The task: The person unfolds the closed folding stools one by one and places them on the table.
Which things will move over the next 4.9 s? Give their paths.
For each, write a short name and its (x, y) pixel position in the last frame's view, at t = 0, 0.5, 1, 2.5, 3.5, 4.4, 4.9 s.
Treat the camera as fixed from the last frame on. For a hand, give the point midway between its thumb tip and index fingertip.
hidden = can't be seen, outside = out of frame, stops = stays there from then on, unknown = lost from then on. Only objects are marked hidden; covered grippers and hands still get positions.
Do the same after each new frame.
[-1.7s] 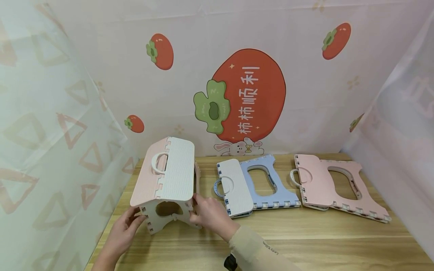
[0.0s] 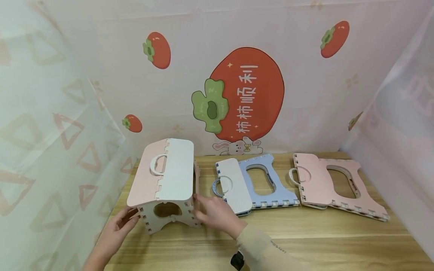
left hand: (133, 209) (114, 198) (137, 182) (152, 179) (158, 185) (183, 200) (183, 196)
right hand: (190, 204) (194, 183) (182, 179) (172, 181) (175, 178) (185, 172) (186, 173)

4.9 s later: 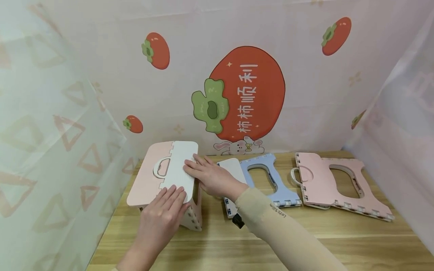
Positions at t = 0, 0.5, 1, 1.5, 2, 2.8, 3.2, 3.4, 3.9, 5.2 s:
pink and white folding stool: (167, 184) (168, 182) (170, 180) (170, 179) (169, 176) (166, 173) (165, 171) (165, 170) (164, 167) (163, 164)
left hand: (183, 198) (176, 197) (167, 194) (158, 193) (147, 188) (135, 181) (130, 179) (128, 178) (128, 173) (138, 172)
right hand: (187, 174) (189, 175) (191, 178) (196, 174) (194, 175) (188, 182) (185, 183) (183, 184) (181, 183) (200, 181)

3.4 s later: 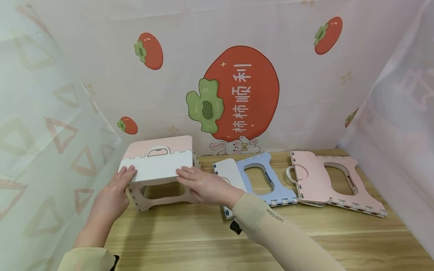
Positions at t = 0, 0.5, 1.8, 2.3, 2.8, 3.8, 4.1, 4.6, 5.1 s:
left hand: (122, 180) (122, 175) (133, 173) (155, 183) (183, 193) (208, 193) stops
right hand: (179, 184) (176, 184) (195, 181) (222, 185) (239, 188) (255, 199) (257, 203) stops

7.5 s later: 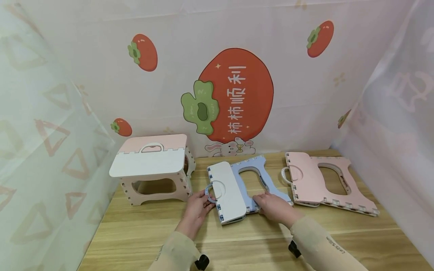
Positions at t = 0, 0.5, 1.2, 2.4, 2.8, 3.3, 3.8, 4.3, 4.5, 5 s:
blue and white folding stool: (245, 187) (243, 186) (241, 186) (239, 183) (237, 182) (235, 180) (233, 179) (231, 177) stops
left hand: (205, 193) (202, 189) (200, 185) (200, 175) (200, 171) (200, 167) (200, 161) (201, 155) (202, 153) (205, 150)
right hand: (254, 207) (252, 208) (251, 209) (247, 205) (247, 203) (245, 202) (240, 203) (235, 203) stops

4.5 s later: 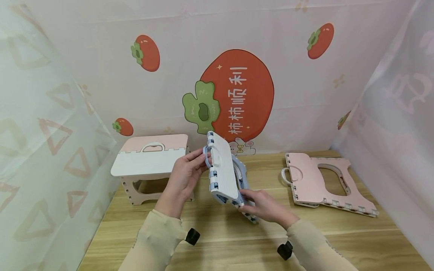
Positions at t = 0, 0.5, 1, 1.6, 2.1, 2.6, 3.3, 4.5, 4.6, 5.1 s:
left hand: (203, 152) (206, 150) (207, 147) (210, 144) (216, 144) (220, 144) (213, 148) (222, 198) (224, 200) (227, 201)

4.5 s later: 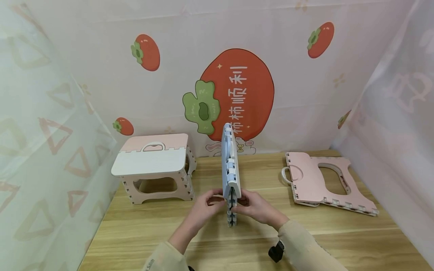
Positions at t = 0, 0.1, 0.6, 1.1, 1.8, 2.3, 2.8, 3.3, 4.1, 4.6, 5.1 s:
left hand: (223, 197) (224, 199) (227, 200) (226, 199) (226, 200) (226, 200) (224, 201) (222, 201) (217, 201) (215, 201) (214, 202)
right hand: (226, 200) (226, 200) (226, 200) (227, 201) (228, 202) (228, 203) (230, 203) (232, 202) (234, 201) (236, 202) (237, 201)

